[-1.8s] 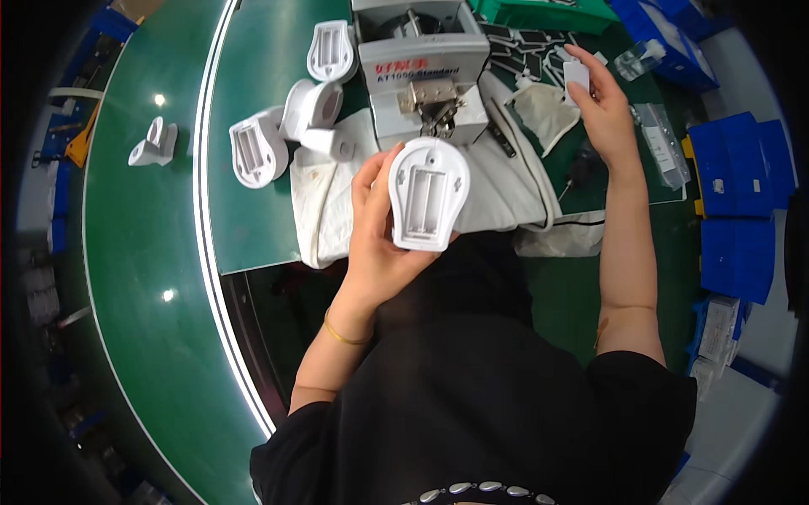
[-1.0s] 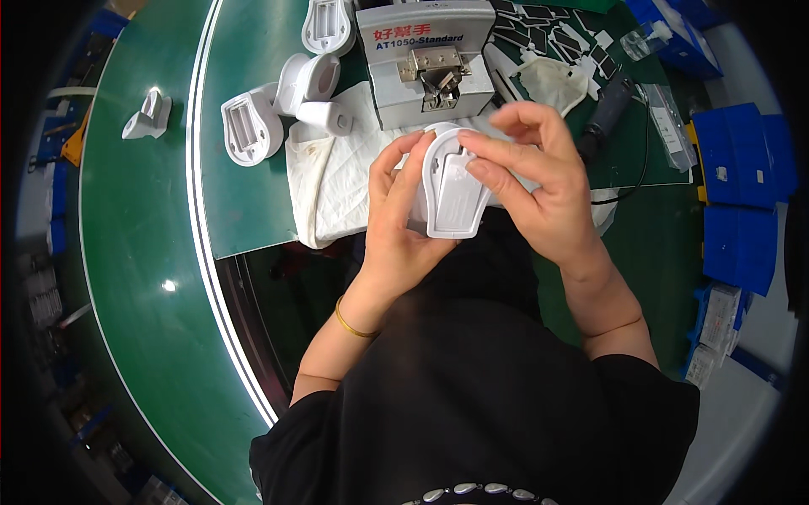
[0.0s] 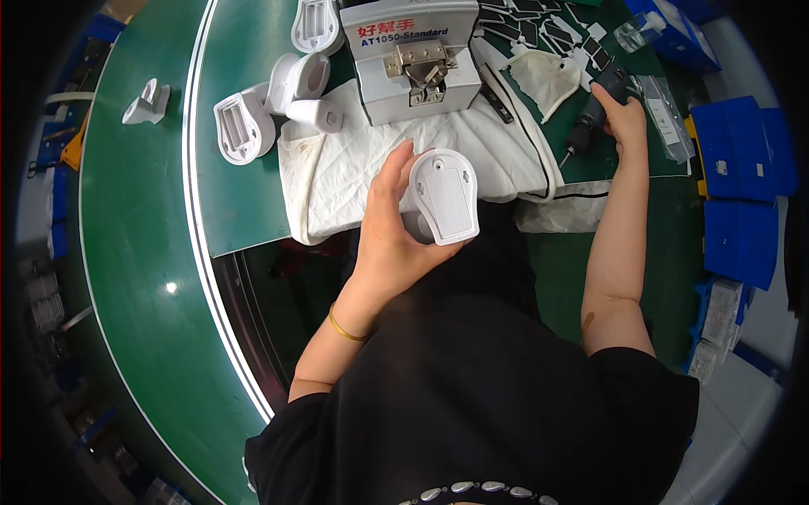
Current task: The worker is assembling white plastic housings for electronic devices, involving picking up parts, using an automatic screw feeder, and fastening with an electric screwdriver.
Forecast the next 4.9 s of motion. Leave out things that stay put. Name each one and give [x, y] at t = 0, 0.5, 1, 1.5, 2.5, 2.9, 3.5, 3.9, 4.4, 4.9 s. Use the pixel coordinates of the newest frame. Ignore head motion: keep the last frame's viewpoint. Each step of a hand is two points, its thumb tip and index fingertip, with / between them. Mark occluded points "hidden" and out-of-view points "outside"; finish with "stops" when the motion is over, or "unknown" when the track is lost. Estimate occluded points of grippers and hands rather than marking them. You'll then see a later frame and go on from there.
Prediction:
white plastic housing: [441, 197] [436, 194] [442, 195] [442, 194] [443, 196] [442, 194] [443, 199] [445, 196] [478, 202] [441, 201]
white battery cover: [446, 202] [442, 203] [448, 206] [449, 206] [449, 208] [449, 206] [448, 208] [450, 205] [483, 208] [447, 208]
dark electric screwdriver: [598, 107] [603, 57] outside [540, 91] [502, 85] [516, 67] [619, 109] [623, 101] stops
small white wiping cloth: [546, 78] [546, 78] [546, 78] [546, 78] [546, 78] [546, 78] [546, 78] [535, 80] [527, 184] [453, 177]
left hand: [461, 229]/[408, 142] [450, 227]/[435, 174] [445, 232]/[452, 186] [444, 233]/[449, 185] [443, 236]/[449, 187] [445, 234]/[450, 185] [450, 232]/[451, 188] [454, 231]/[450, 180] [487, 241]/[467, 150] [456, 232]/[398, 153]
right hand: [595, 88]/[624, 96] [635, 37]/[615, 1] outside [474, 73]/outside [442, 89]/[448, 1] [452, 95]/[455, 3] [613, 71]/[615, 87] [552, 89]/[556, 82] [514, 189]/[519, 180] [484, 195]/[454, 182]

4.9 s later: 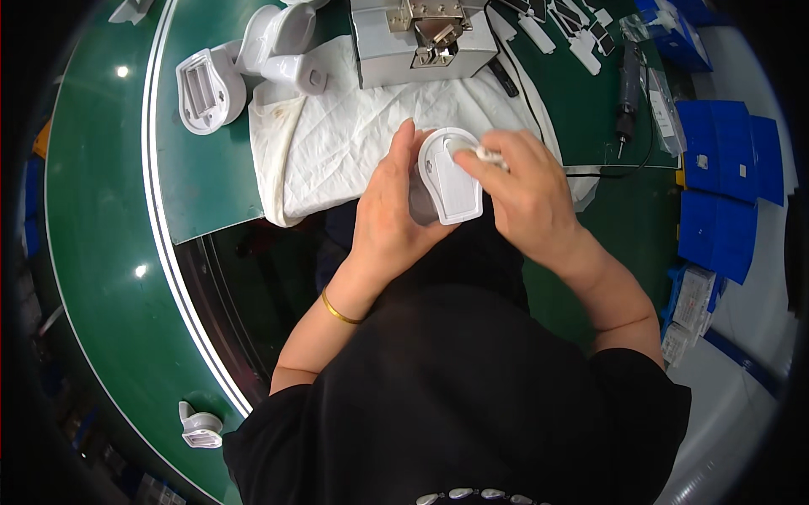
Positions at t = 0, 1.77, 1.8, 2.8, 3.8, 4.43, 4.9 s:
white plastic housing: [447, 175] [450, 168] [449, 167] [444, 167] [321, 218] [90, 128] [90, 128]
white plastic housing: [200, 427] [200, 427] [200, 427] [200, 427] [200, 427] [200, 427] [139, 384]
small white wiping cloth: [478, 154] [496, 206] [494, 192] [472, 217] [528, 27] stops
left hand: [457, 209]/[405, 118] [456, 200]/[421, 128] [456, 200]/[421, 128] [448, 200]/[414, 127] [275, 242]/[271, 209] [131, 240]/[88, 247] [154, 382]/[127, 375]
right hand: [495, 173]/[465, 156] [509, 220]/[485, 205] [508, 217]/[483, 203] [484, 231]/[463, 224] [395, 271]/[358, 182] [427, 239]/[397, 203] [386, 278]/[364, 250]

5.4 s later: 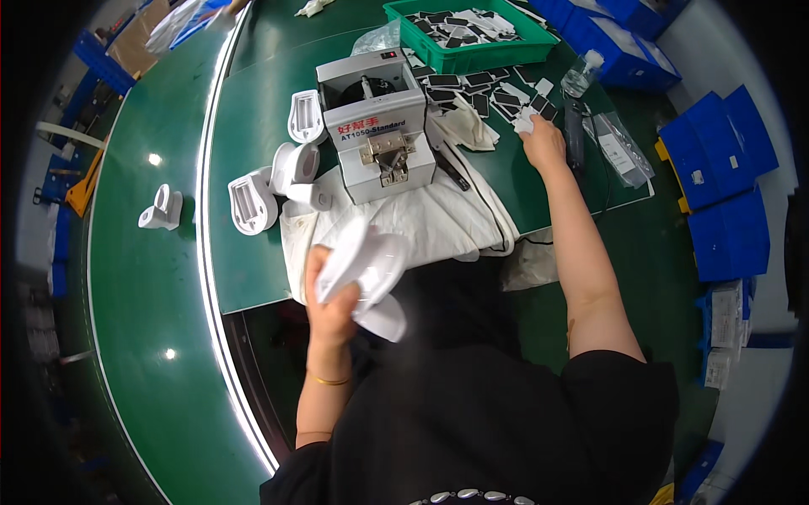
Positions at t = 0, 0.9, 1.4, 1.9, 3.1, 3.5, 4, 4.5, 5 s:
white plastic housing: [364, 275] [409, 261] [416, 253] [397, 263] [410, 266] [411, 260] [412, 263] [414, 263] [401, 253]
white battery cover: [525, 121] [395, 270] [413, 267] [401, 269] [405, 273] [403, 267] [406, 271] [409, 272] [401, 259]
dark electric screwdriver: [574, 133] [574, 133] [574, 133] [575, 132] [366, 47] [331, 174] [344, 192] [332, 203] [514, 115]
left hand: [354, 285]/[337, 266] [424, 275]/[384, 223] [412, 270]/[378, 214] [415, 294]/[355, 231] [435, 296]/[421, 251] [428, 290]/[423, 248] [428, 294]/[424, 251] [430, 296]/[426, 252] [412, 288]/[443, 273]
right hand: [525, 129]/[530, 114] [425, 259]/[414, 234] [422, 260]/[422, 198] [558, 142]/[581, 127] [370, 94]/[387, 44] [406, 185]/[415, 110] [400, 201]/[395, 142] [392, 203]/[396, 150] [535, 78]/[550, 71]

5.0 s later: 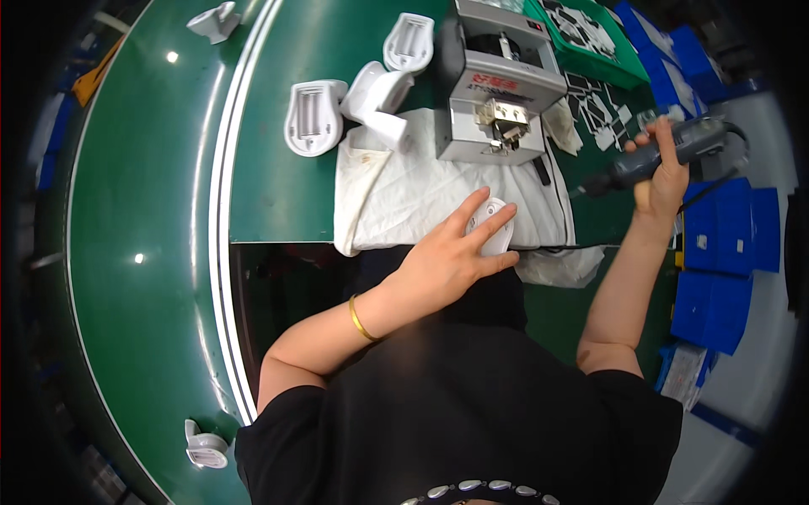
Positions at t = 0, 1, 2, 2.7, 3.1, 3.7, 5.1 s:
white plastic housing: [493, 226] [178, 87] stops
white plastic housing: [313, 117] [313, 117] [341, 185] [481, 225] [510, 222] [501, 229] [494, 235]
white battery cover: hidden [600, 136] [589, 145] [489, 245] [504, 245] [498, 235] [495, 249]
dark electric screwdriver: [657, 154] [651, 192] [651, 192] [651, 192] [651, 192] [624, 170] [578, 58]
left hand: [476, 262]/[515, 257] [200, 136]/[191, 108] [326, 205]/[331, 153] [487, 239]/[459, 184] [491, 241]/[472, 168] [499, 271]/[484, 182] [487, 275]/[510, 234]
right hand: [656, 120]/[663, 118] [602, 116]/[605, 113] [602, 141]/[610, 121] [513, 233]/[522, 191] [508, 243]/[517, 171] [613, 150]/[629, 149] [560, 28]/outside

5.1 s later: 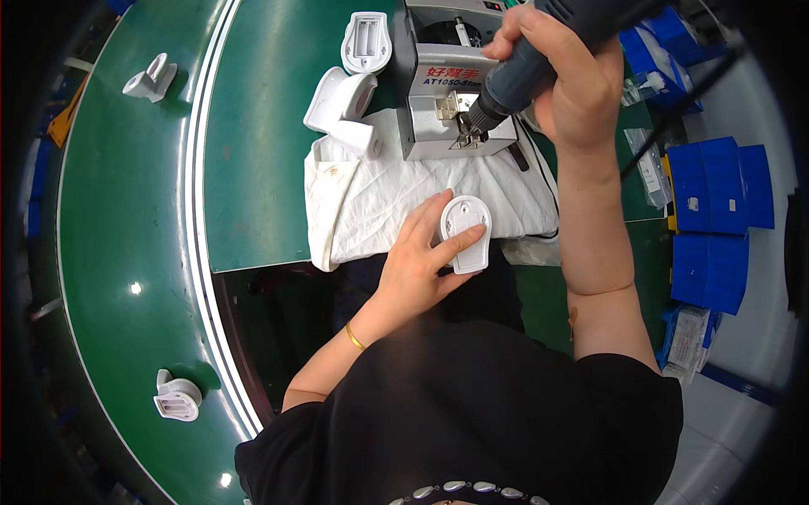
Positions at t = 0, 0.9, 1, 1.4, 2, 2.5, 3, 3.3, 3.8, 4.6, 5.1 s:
white plastic housing: [465, 234] [466, 231] [467, 231] [465, 229] [461, 220] [453, 222] [455, 221] [101, 293] [189, 193] stops
white plastic housing: [177, 396] [177, 396] [177, 396] [177, 396] [177, 396] [177, 396] [177, 396] [177, 396] [168, 334] [288, 288] [452, 204]
white battery cover: hidden hidden hidden hidden hidden hidden hidden hidden [580, 105] [581, 118] [529, 199]
dark electric screwdriver: [550, 44] [591, 181] [586, 179] [581, 167] [598, 191] [634, 166] [611, 150] [608, 140] [611, 147] [621, 169] [621, 169]
left hand: [462, 269]/[482, 231] [466, 263]/[478, 225] [466, 263]/[478, 225] [467, 262]/[477, 224] [463, 262]/[477, 222] [457, 265]/[475, 228] [408, 246]/[429, 225] [159, 165]/[140, 183] [157, 312]/[140, 292] [267, 268]/[216, 254] [454, 240]/[448, 175]
right hand: [518, 17]/outside [552, 170]/[572, 102] [548, 171]/[567, 107] [524, 164]/[540, 99] [518, 163]/[541, 101] [644, 130]/[636, 86] [608, 127]/[613, 124] [610, 116]/[622, 115] [582, 113]/[589, 101] [591, 120]/[589, 96] [535, 214]/[535, 175]

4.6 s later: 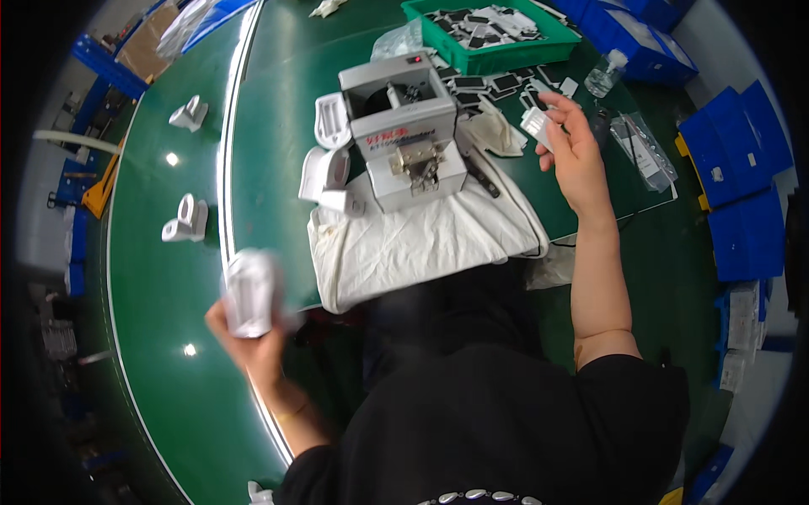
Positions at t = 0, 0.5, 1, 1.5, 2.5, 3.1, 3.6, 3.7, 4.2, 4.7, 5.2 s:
white plastic housing: [257, 294] [428, 242] [436, 251] [441, 251] [449, 257] [439, 254] [451, 263] [452, 262] [467, 262] stops
white battery cover: [538, 128] [477, 213] [456, 259] [439, 268] [452, 273] [444, 258] [452, 270] [451, 271] [458, 271] stops
dark electric screwdriver: [602, 125] [602, 125] [602, 125] [602, 125] [602, 125] [599, 144] [401, 100] [395, 97] [426, 119] [433, 202] [402, 207]
left hand: [277, 309]/[235, 296] [438, 274]/[409, 211] [441, 279]/[418, 217] [448, 279]/[421, 221] [453, 279]/[420, 215] [463, 288]/[417, 223] [462, 292]/[452, 243] [461, 294]/[452, 246] stops
right hand: [547, 125]/[541, 104] [490, 227]/[475, 188] [476, 242]/[463, 212] [455, 251]/[446, 228] [455, 254]/[455, 195] [598, 130]/[588, 120] [431, 108]/[436, 51] [419, 115]/[425, 70] [435, 105]/[446, 61] [450, 194]/[457, 124] [433, 201]/[435, 151]

